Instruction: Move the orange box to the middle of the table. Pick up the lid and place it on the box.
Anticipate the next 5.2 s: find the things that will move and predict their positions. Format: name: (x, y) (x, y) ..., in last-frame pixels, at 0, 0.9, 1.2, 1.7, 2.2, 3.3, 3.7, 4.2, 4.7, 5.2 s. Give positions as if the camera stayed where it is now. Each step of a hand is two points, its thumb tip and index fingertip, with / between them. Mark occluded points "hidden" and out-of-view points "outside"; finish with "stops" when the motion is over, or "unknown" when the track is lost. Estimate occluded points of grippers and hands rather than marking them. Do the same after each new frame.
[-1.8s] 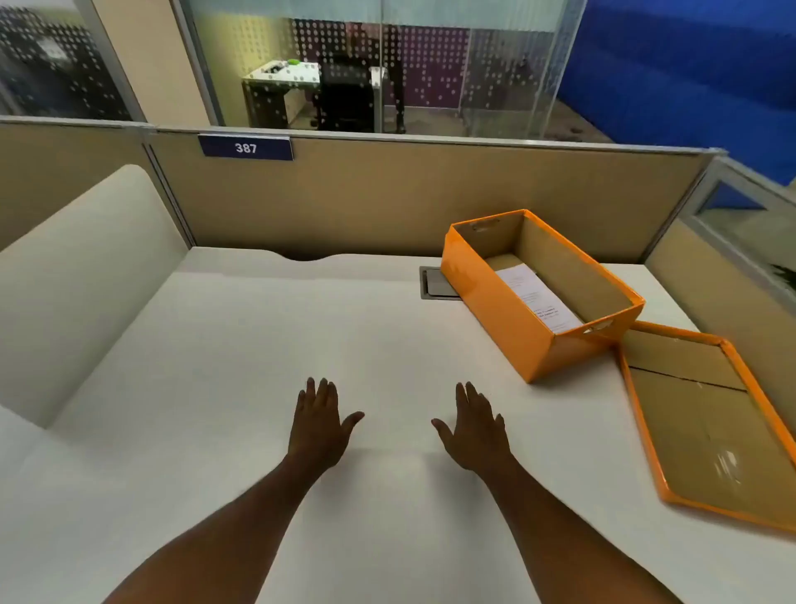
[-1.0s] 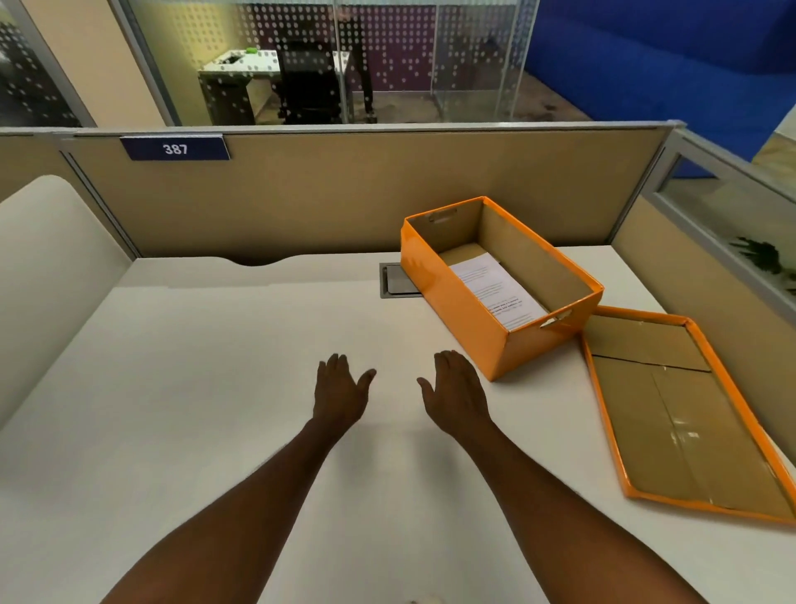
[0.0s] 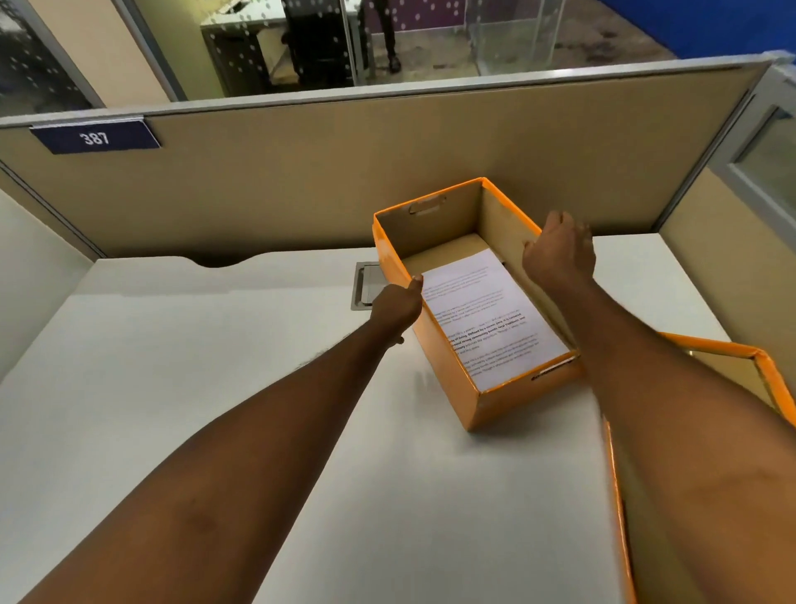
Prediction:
orange cardboard box: (483, 305) (460, 324) (385, 365) (319, 458) (321, 485) (319, 470) (274, 436) stops
orange box lid: (721, 399) (721, 399) (721, 399) (721, 399) (721, 399) (721, 399) (721, 399) (721, 399) (653, 458) (637, 456)
left hand: (419, 275)/(404, 297) (384, 314)/(395, 328) (286, 348)/(291, 348) (179, 457)/(180, 473) (175, 489)/(182, 466) (181, 484)/(137, 470) (354, 506)/(342, 476) (579, 504)/(563, 529) (667, 498)/(639, 513) (634, 501)/(619, 503)
right hand: (529, 241)/(552, 221) (538, 287)/(542, 285) (465, 365)/(464, 364) (384, 492)/(372, 514) (358, 531)/(348, 545) (346, 510)/(375, 498) (443, 499)/(470, 489) (673, 492)/(695, 492) outside outside

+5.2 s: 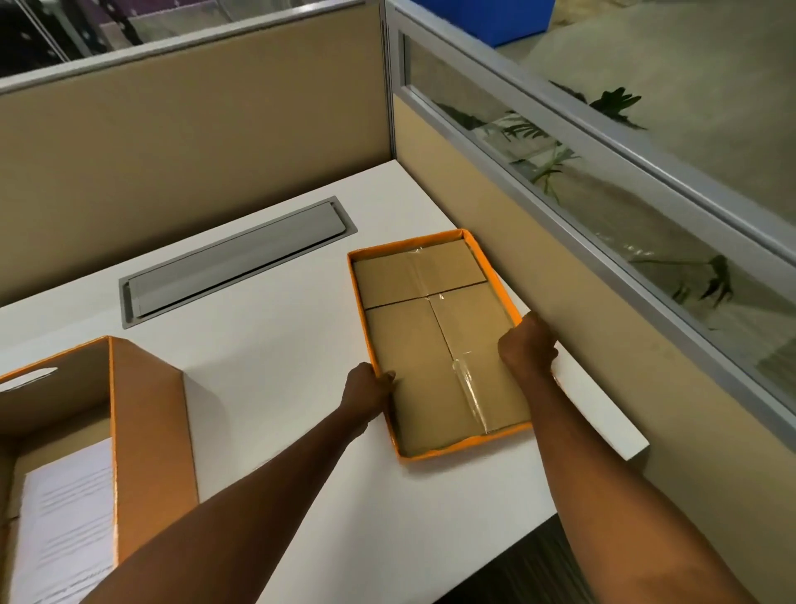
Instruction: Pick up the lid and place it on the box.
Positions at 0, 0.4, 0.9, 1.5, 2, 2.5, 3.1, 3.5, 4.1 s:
orange box lid: (442, 341) (418, 348) (344, 332) (112, 386) (42, 408) outside outside outside outside
left hand: (389, 372)/(384, 379) (337, 393)/(346, 381) (196, 388)/(217, 376) outside outside outside outside outside outside
right hand: (517, 338)/(526, 325) (501, 355)/(507, 343) (423, 364)/(434, 343) (89, 452)/(123, 382) (19, 487)/(48, 406) outside outside/(1, 387) outside (2, 546)/(63, 510)

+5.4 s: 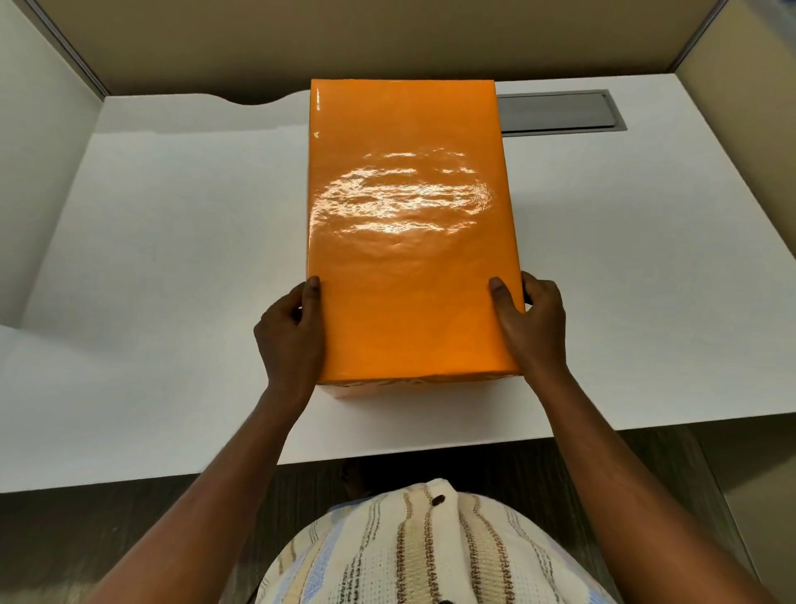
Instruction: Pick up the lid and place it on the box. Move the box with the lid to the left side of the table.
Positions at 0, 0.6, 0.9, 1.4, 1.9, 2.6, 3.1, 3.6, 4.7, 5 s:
orange box lid: (410, 230) (410, 246) (411, 247) (409, 252) (410, 254) (412, 261) (411, 262) (412, 254) stops
left hand: (309, 280)/(317, 283) (322, 274)/(296, 256) (335, 237)/(309, 209) (341, 205)/(318, 180) (344, 167)/(316, 141) (353, 142)/(329, 116) (357, 144)/(329, 116) (323, 173)/(303, 173) (342, 237)/(318, 236) (312, 245)/(319, 251)
right hand: (497, 281)/(506, 277) (492, 279)/(507, 279) (494, 257)/(528, 241) (461, 223)/(487, 193) (455, 194)/(486, 164) (434, 140)/(463, 118) (438, 139)/(466, 115) (470, 187)/(496, 176) (477, 225)/(502, 226) (517, 226)/(507, 238)

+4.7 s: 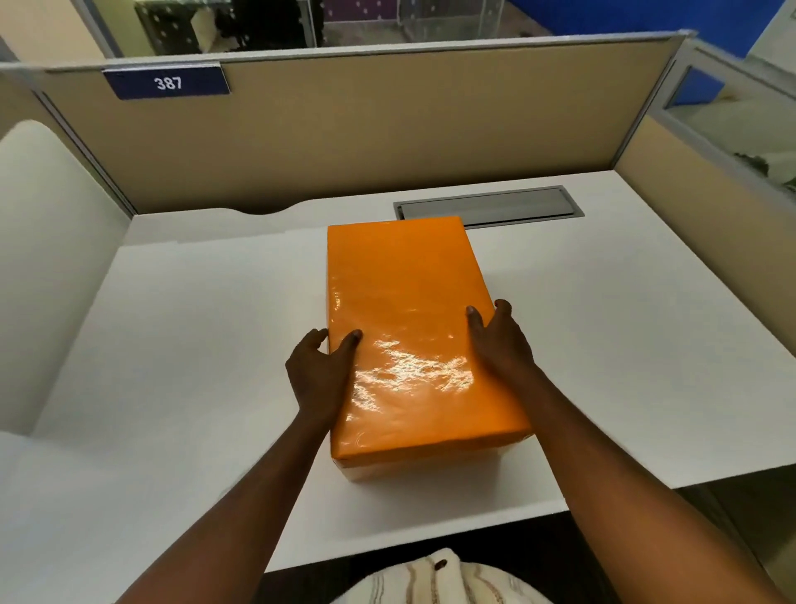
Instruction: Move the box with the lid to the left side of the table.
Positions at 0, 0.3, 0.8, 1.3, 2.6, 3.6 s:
orange cardboard box: (423, 462) (431, 463) (436, 460) (347, 397) (137, 306) (136, 300)
orange box lid: (414, 334) (419, 334) (423, 338) (335, 281) (127, 217) (111, 210)
left hand: (354, 328)/(331, 327) (328, 336)/(332, 340) (332, 380)/(337, 361) (241, 315)/(262, 316) (40, 259)/(46, 251) (93, 276)/(55, 263)
right hand: (470, 307)/(492, 306) (505, 308)/(498, 317) (521, 357)/(506, 338) (430, 302)/(419, 290) (193, 225)/(209, 223) (181, 225)/(202, 222)

